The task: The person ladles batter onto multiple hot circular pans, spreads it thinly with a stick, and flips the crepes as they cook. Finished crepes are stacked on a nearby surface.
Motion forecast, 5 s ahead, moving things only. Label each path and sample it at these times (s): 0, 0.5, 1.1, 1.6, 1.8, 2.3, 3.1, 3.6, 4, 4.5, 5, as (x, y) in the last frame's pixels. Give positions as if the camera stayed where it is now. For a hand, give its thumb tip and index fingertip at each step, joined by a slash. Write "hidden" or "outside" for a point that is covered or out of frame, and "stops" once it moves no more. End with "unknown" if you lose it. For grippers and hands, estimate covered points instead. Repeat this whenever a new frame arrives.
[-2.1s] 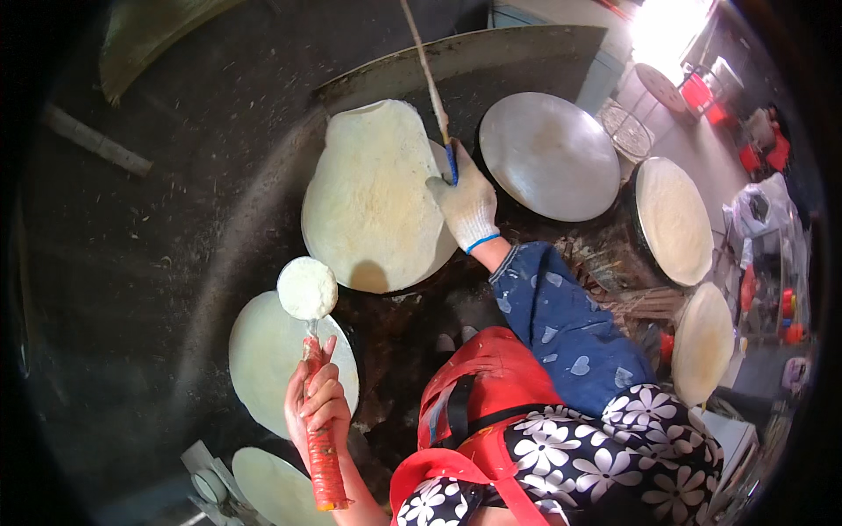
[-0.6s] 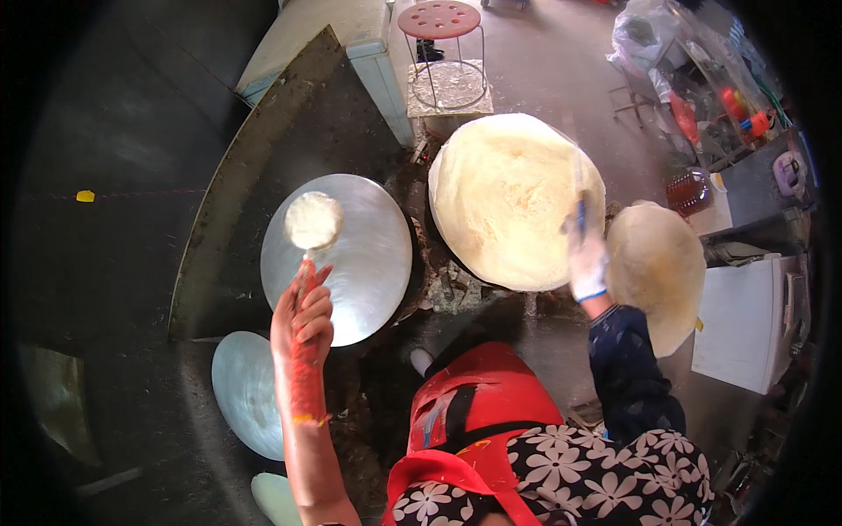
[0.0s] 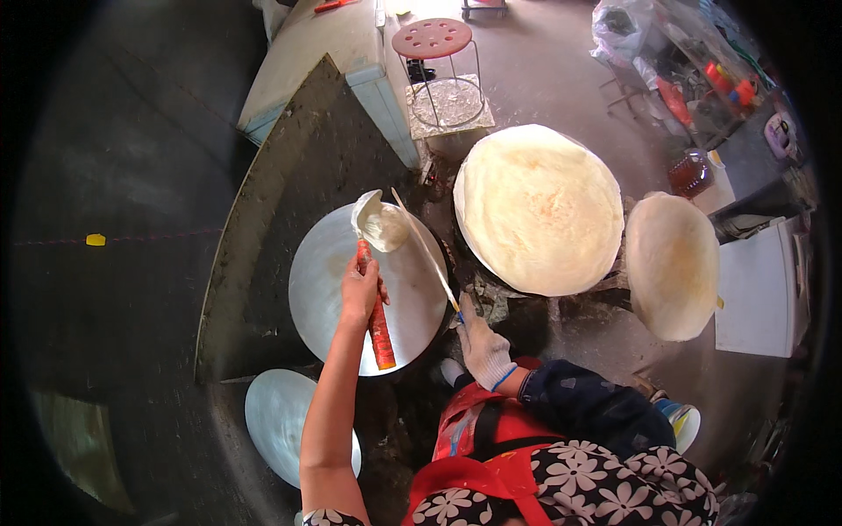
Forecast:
metal ladle with red handle: (368, 274) (346, 270) (305, 324) (294, 318) (311, 309) (318, 372) (368, 421) (401, 420) (324, 453) (341, 482) (352, 475)
wooden spreading stick with blue grip: (429, 258) (411, 252) (350, 280) (347, 290) (405, 279) (379, 288) (361, 262) (418, 301) (344, 359) (409, 332) (421, 329)
left hand: (375, 258)/(372, 256) (354, 268)/(344, 254) (311, 326)/(299, 314) (302, 320)/(292, 311) (316, 310)/(302, 299) (327, 381)/(307, 364) (380, 429)/(361, 415) (411, 431)/(395, 412) (341, 456)/(326, 439) (356, 486)/(348, 467) (366, 478)/(358, 463)
right hand: (463, 330)/(467, 295) (436, 326)/(443, 293) (399, 331)/(391, 300) (409, 330)/(393, 302) (441, 329)/(433, 297) (428, 303)/(410, 283) (408, 259)/(383, 251) (502, 285)/(472, 269) (406, 400)/(394, 374) (445, 388)/(443, 361) (480, 385)/(471, 355)

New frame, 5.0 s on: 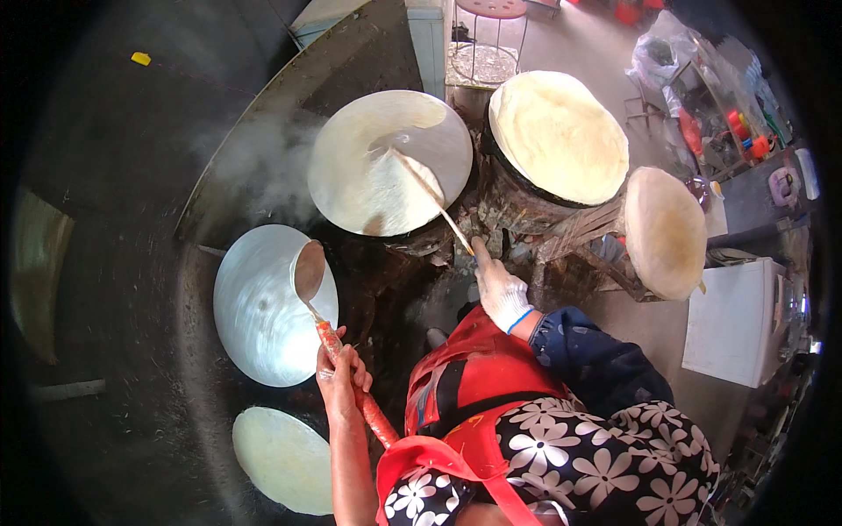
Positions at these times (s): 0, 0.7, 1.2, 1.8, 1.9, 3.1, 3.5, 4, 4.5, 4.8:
metal ladle with red handle: (330, 341) (369, 292) (378, 268) (370, 268) (369, 268) (372, 284) (379, 256) (352, 210) (372, 244) (338, 238)
wooden spreading stick with blue grip: (435, 204) (439, 210) (452, 192) (444, 117) (440, 106) (408, 168) (406, 177) (411, 140) (428, 186) (360, 182)
left hand: (347, 343)/(339, 329) (380, 291)/(376, 283) (390, 267)/(387, 263) (382, 265)/(381, 265) (382, 268)/(381, 266) (382, 289)/(392, 281) (387, 251)/(391, 244) (351, 190)/(359, 193) (372, 226)/(384, 229) (342, 220)/(359, 221)
right hand: (481, 275)/(478, 240) (500, 257)/(490, 227) (515, 241)/(508, 207) (475, 171)/(478, 149) (467, 157)/(469, 138) (449, 227)/(445, 200) (447, 243)/(446, 215) (453, 202)/(446, 176) (467, 246)/(462, 213) (444, 237)/(429, 204)

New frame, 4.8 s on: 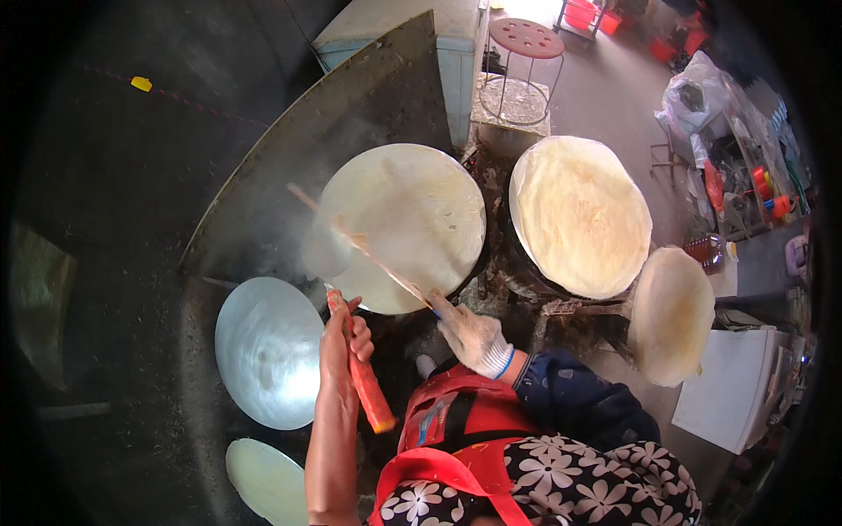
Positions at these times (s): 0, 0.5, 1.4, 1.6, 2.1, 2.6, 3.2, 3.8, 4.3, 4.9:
metal ladle with red handle: (341, 316) (389, 275) (435, 286) (432, 287) (422, 297) (385, 316) (401, 325) (464, 317) (443, 313) (428, 307)
wooden spreading stick with blue grip: (368, 255) (454, 248) (460, 250) (467, 250) (444, 260) (442, 309) (554, 265) (649, 195) (680, 143) (689, 225)
large thin round crepe: (581, 216) (581, 216) (581, 216) (581, 216) (581, 216) (581, 216) (581, 216) (576, 219) (608, 210) (705, 307)
left hand: (346, 301)/(363, 298) (393, 256)/(412, 256) (440, 274)/(446, 273) (437, 276)/(447, 275) (413, 280)/(435, 285) (371, 299)/(414, 293) (381, 323)/(426, 313) (440, 321)/(483, 301) (422, 319)/(465, 301) (408, 307)/(450, 297)
right hand: (447, 322)/(437, 288) (484, 312)/(484, 279) (504, 323)/(504, 291) (499, 322)/(500, 291) (473, 337)/(482, 302) (477, 345)/(463, 313) (562, 328)/(584, 300) (631, 235)/(636, 230) (659, 211)/(665, 201) (715, 320)/(731, 288)

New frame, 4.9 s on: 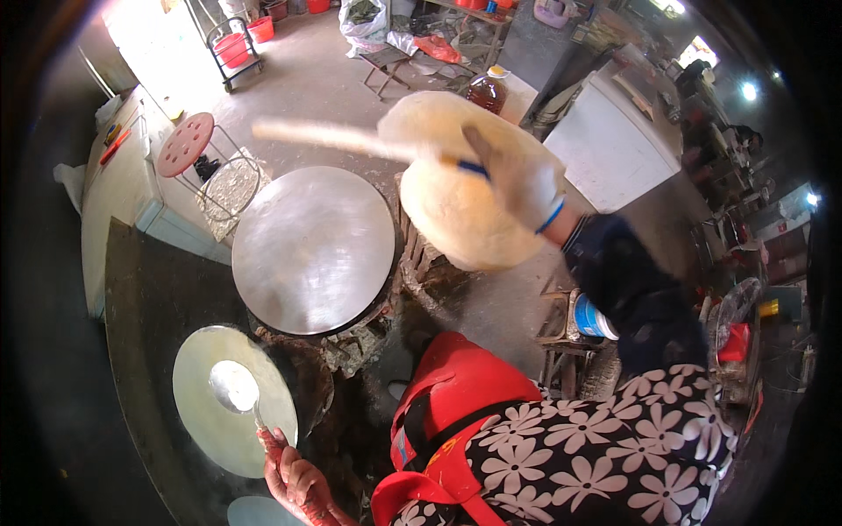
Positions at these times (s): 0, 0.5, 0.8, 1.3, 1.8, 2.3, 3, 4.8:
metal ladle with red handle: (270, 444) (288, 430) (322, 433) outside outside (632, 476) (635, 394) hidden
wooden spreading stick with blue grip: (375, 146) (423, 216) (419, 170) (331, 410) outside outside (643, 438) hidden
large thin round crepe: (474, 171) (473, 194) (473, 194) (473, 194) hidden hidden hidden hidden
left hand: (262, 457)/(273, 425) (282, 439)/(284, 408) (326, 443)/(326, 406) outside outside (633, 481)/(618, 491) (645, 399)/(631, 399) unknown
right hand: (493, 168)/(475, 129) (486, 256)/(491, 219) (459, 230)/(460, 197) (394, 388)/(362, 373) (454, 524)/outside (519, 517)/outside (626, 451)/(626, 454) (749, 471)/(750, 472)

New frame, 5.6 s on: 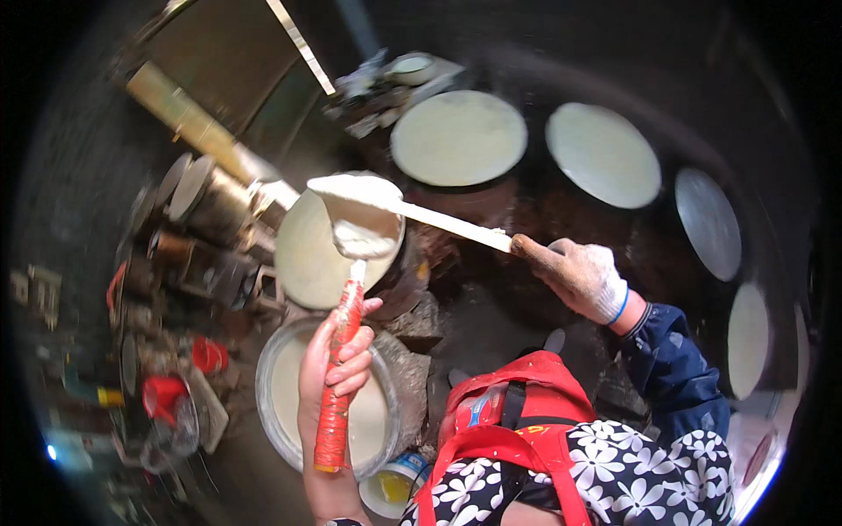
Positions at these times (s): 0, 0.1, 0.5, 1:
metal ladle with red handle: (347, 322) (405, 304) (516, 217) (555, 135)
wooden spreading stick with blue grip: (428, 216) (488, 210) (591, 210) (610, 232)
left hand: (332, 314)/(374, 302) (392, 292)/(437, 283) (510, 205)/(548, 211) (555, 127)/(576, 138)
right hand: (543, 277)/(521, 241) (589, 265)/(571, 235) (650, 275)/(638, 249) (653, 297)/(644, 274)

